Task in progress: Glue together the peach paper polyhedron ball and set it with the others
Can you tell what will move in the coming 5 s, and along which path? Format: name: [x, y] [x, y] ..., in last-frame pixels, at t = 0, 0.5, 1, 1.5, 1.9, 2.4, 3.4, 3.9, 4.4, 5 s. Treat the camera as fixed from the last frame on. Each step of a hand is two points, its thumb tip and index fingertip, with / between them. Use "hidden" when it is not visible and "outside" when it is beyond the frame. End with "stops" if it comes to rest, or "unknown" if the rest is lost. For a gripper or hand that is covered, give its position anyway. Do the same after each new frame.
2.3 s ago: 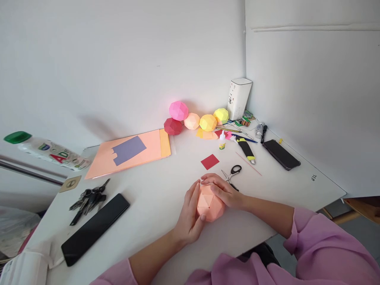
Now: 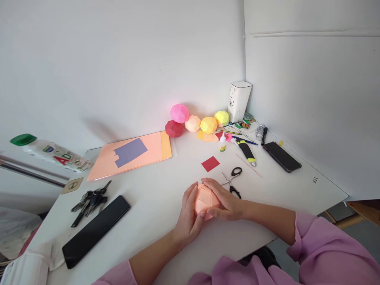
small glue bottle with yellow label: [223, 143] [223, 143] [223, 143] [223, 143] [223, 143] [223, 143] [223, 143] [223, 143] [223, 143] [237, 150]
left hand: [202, 210]/[198, 187] [203, 211]/[202, 190] [203, 213]/[204, 191] [204, 212]/[204, 191] [197, 205]/[199, 187] [192, 198]/[196, 181] [199, 206]/[200, 187] [200, 210]/[200, 188] [204, 201]/[197, 184] [204, 205]/[200, 185]
right hand: [208, 214]/[202, 183] [213, 210]/[202, 184] [214, 211]/[202, 183] [214, 211]/[202, 183] [213, 203]/[205, 179] [208, 204]/[203, 182] [211, 205]/[204, 185] [223, 178]/[217, 169] [219, 149]/[221, 139] [238, 158]/[234, 144]

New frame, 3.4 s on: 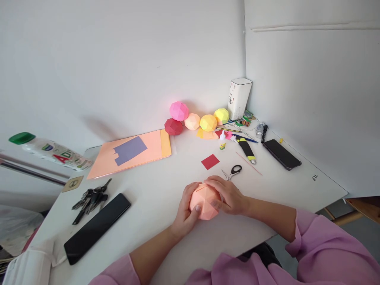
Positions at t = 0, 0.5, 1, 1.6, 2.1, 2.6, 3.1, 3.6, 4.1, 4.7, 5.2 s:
small glue bottle with yellow label: [223, 141] [223, 141] [223, 140] [231, 147] [203, 162] [204, 164] [209, 160] [206, 161] [202, 164] [200, 166] [200, 167]
right hand: [211, 202]/[204, 182] [223, 176]/[217, 166] [218, 147]/[221, 136] [238, 155]/[234, 141] [212, 165]/[213, 161] [208, 160]/[214, 163] [225, 165]/[222, 151] [216, 156]/[215, 155] [210, 156]/[209, 163] [207, 157]/[206, 166] [206, 158]/[206, 169]

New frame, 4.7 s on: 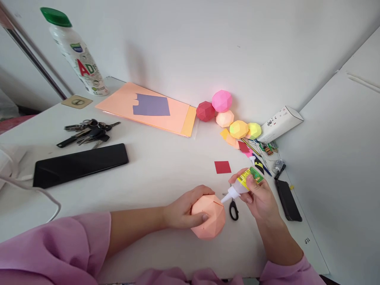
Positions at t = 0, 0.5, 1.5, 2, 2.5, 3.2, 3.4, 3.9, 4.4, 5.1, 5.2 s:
small glue bottle with yellow label: [245, 182] [244, 182] [254, 184] [258, 186] [259, 183] [269, 191] [276, 225] [275, 211] [277, 199] stops
right hand: [247, 173]/[238, 180] [246, 173]/[234, 182] [257, 181]/[249, 178] [279, 182]/[257, 176] [276, 173]/[258, 172] [281, 192]/[271, 182] [273, 236]/[280, 210] [276, 219]/[276, 198] [288, 200]/[278, 188] stops

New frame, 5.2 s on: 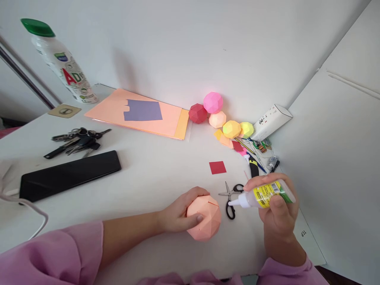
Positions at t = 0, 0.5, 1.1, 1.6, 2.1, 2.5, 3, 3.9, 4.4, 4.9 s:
small glue bottle with yellow label: [265, 195] [261, 193] [235, 180] [238, 181] [238, 182] [238, 182] [237, 182] [237, 183] [236, 186] [236, 186]
right hand: [274, 194]/[266, 183] [265, 192]/[259, 183] [244, 166]/[235, 171] [245, 169]/[237, 172] [245, 170]/[237, 174] [243, 170]/[237, 175] [242, 170]/[236, 175] [242, 174]/[236, 176] [241, 182]/[236, 179] [240, 182]/[236, 179]

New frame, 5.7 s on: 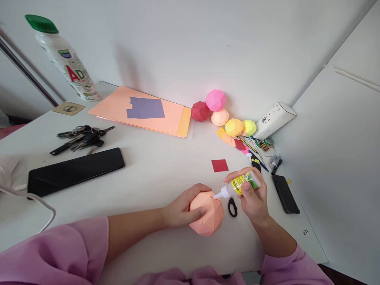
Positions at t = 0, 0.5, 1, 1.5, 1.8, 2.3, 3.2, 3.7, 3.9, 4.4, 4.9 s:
large peach paper polyhedron ball: [206, 214] [206, 213] [206, 214] [206, 214] [206, 213] [206, 214] [206, 213] [207, 216] [208, 215] [209, 206] [211, 210]
small glue bottle with yellow label: [240, 184] [240, 185] [240, 185] [241, 185] [241, 186] [241, 185] [242, 188] [267, 173] [270, 174] [258, 170] [250, 173]
left hand: [207, 210]/[213, 195] [207, 211]/[212, 195] [207, 210]/[213, 194] [207, 211]/[213, 194] [208, 210]/[214, 195] [207, 211]/[213, 194] [207, 211]/[213, 194] [206, 215]/[213, 195] [205, 217]/[213, 193] [205, 212]/[210, 188] [206, 222]/[211, 193]
right hand: [244, 181]/[239, 177] [244, 182]/[239, 178] [242, 182]/[238, 179] [242, 183]/[239, 178] [241, 184]/[239, 179] [240, 185]/[239, 179] [237, 191]/[237, 183] [259, 170]/[265, 166] [272, 167]/[273, 168] [253, 170]/[259, 170] [245, 174]/[247, 172]

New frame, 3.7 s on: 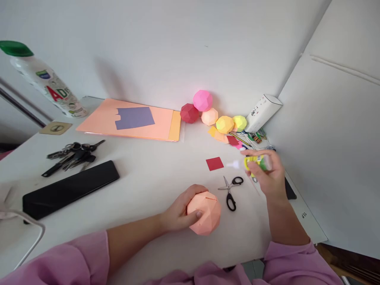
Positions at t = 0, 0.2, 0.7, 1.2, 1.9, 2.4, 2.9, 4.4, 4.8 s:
large peach paper polyhedron ball: [204, 213] [204, 212] [205, 203] [207, 207] [206, 205] [206, 206] [206, 204] [205, 202] [205, 201]
small glue bottle with yellow label: [253, 164] [259, 165] [251, 162] [243, 166] [259, 163] [259, 163] [259, 163] [245, 157] [244, 158]
left hand: [202, 212]/[209, 193] [201, 214]/[208, 190] [202, 210]/[204, 186] [204, 219]/[206, 190] [203, 217]/[206, 189] [208, 227]/[209, 190] [206, 222]/[206, 189] [206, 218]/[204, 187] [206, 216]/[204, 187]
right hand: [247, 163]/[252, 158] [261, 157]/[263, 159] [246, 163]/[253, 162] [240, 167]/[242, 166] [217, 215]/[211, 195] [215, 215]/[210, 197] [234, 172]/[237, 165] [235, 158]/[243, 154] [239, 165]/[246, 158]

